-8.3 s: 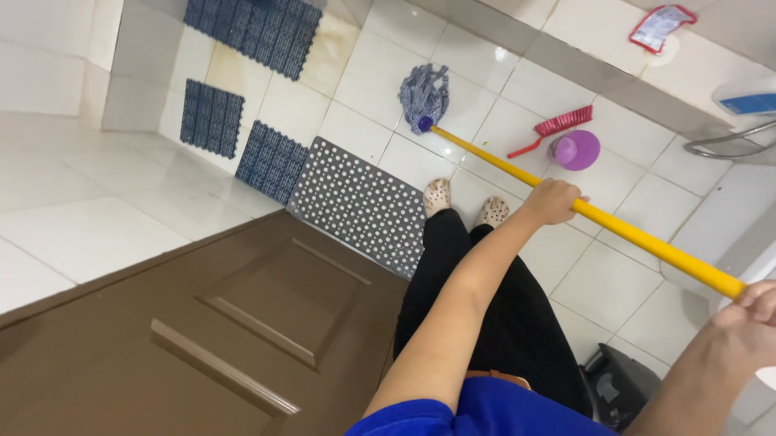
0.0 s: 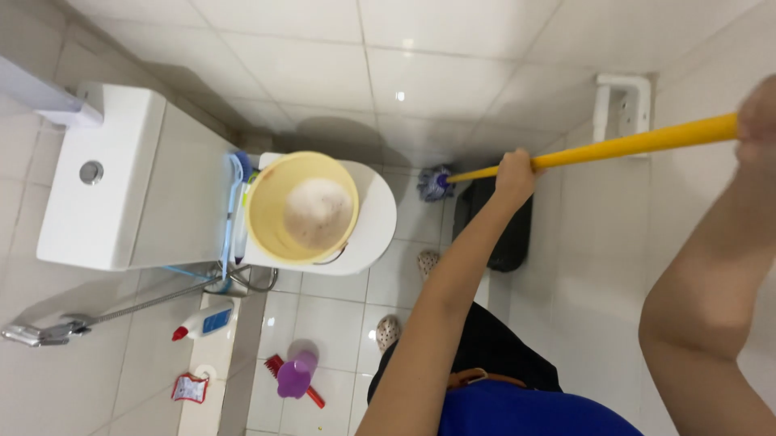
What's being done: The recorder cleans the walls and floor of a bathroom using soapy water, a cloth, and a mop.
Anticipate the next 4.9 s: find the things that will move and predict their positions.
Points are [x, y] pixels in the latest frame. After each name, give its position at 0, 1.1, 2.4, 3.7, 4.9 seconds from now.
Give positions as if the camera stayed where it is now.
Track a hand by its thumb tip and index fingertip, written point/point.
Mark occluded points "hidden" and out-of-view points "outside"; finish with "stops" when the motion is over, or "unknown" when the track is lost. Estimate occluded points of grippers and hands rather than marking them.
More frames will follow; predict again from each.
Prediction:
mop with yellow handle: [570, 156] [629, 69] [420, 212] stops
yellow bucket with wire handle: [302, 208] [302, 208] [314, 209] [320, 199] [294, 315]
left hand: [544, 170]/[526, 166] [587, 106]/[576, 106] [327, 272]/[324, 268] [310, 263]/[323, 259] [275, 320]/[301, 328]
right hand: [724, 142]/[754, 136] outside [325, 252]/[319, 234] [343, 256]/[331, 248] [301, 232]/[296, 231]

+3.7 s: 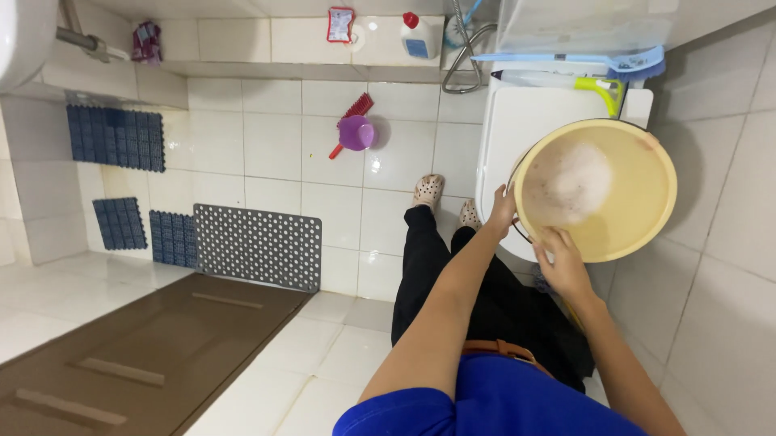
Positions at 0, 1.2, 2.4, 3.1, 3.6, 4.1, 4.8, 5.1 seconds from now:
yellow bucket with wire handle: [594, 190] [467, 202] [119, 234] [65, 190] [61, 224] [66, 250] [33, 255] [4, 255]
red plastic water dipper: hidden hidden hidden hidden [10, 201] [101, 247] outside outside
left hand: [509, 179]/[506, 183] [480, 217]/[465, 233] [76, 243]/[100, 250] [15, 202]/[41, 208] [9, 227]/[36, 230] [9, 259]/[34, 261] outside/[8, 263] outside
right hand: [532, 247]/[541, 229] [577, 215]/[576, 203] outside unknown

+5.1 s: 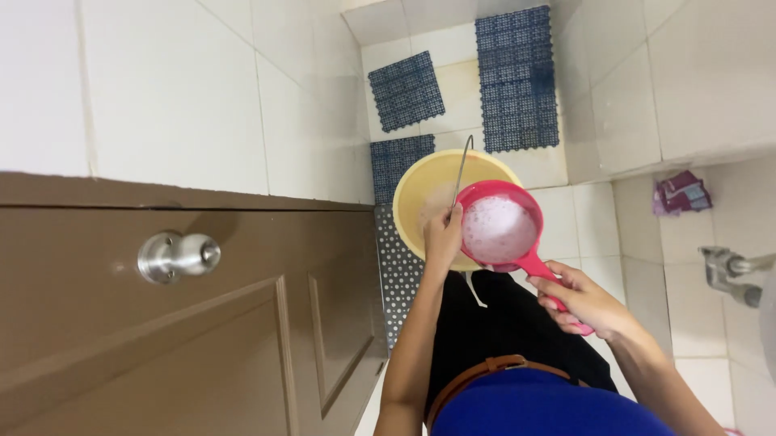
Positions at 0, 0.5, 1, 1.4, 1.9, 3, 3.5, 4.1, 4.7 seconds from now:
yellow bucket with wire handle: [451, 206] [411, 143] [362, 111] [342, 63] [346, 60] [392, 92] [423, 101] [452, 123] [428, 131]
red plastic water dipper: [500, 226] [468, 147] [425, 97] outside outside outside [454, 116] [437, 136] [525, 165]
left hand: [459, 204]/[460, 217] [422, 140]/[426, 151] [366, 100]/[375, 116] [344, 49]/[355, 69] [345, 52]/[357, 71] [389, 90]/[396, 108] [433, 99]/[434, 125] [461, 117]/[456, 142] [433, 130]/[430, 148]
right hand: [536, 283]/[529, 281] [496, 185]/[493, 191] [445, 108]/[450, 116] outside outside outside [469, 148]/[472, 146] [453, 165]/[452, 168] [546, 193]/[542, 197]

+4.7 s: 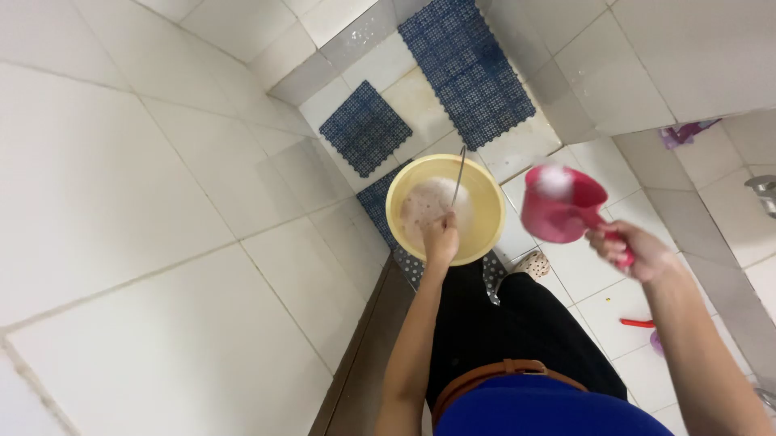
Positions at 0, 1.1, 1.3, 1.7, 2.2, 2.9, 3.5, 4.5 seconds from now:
yellow bucket with wire handle: [445, 210] [401, 223] [405, 220] [423, 220] [443, 217] [410, 241] [397, 277] [458, 227]
red plastic water dipper: [563, 203] [561, 71] [477, 171] [421, 204] [435, 223] [535, 168] [405, 159] [549, 152]
left hand: [452, 210]/[455, 223] [405, 224]/[412, 236] [411, 222]/[419, 235] [438, 224]/[445, 232] [463, 220]/[469, 233] [418, 247]/[423, 250] [398, 289]/[404, 289] [463, 233]/[465, 236]
right hand: [601, 226]/[600, 233] [589, 130]/[579, 128] [540, 217]/[538, 215] [472, 238]/[466, 230] [466, 239]/[467, 245] [575, 197]/[572, 196] [430, 173]/[434, 173] [557, 192]/[563, 184]

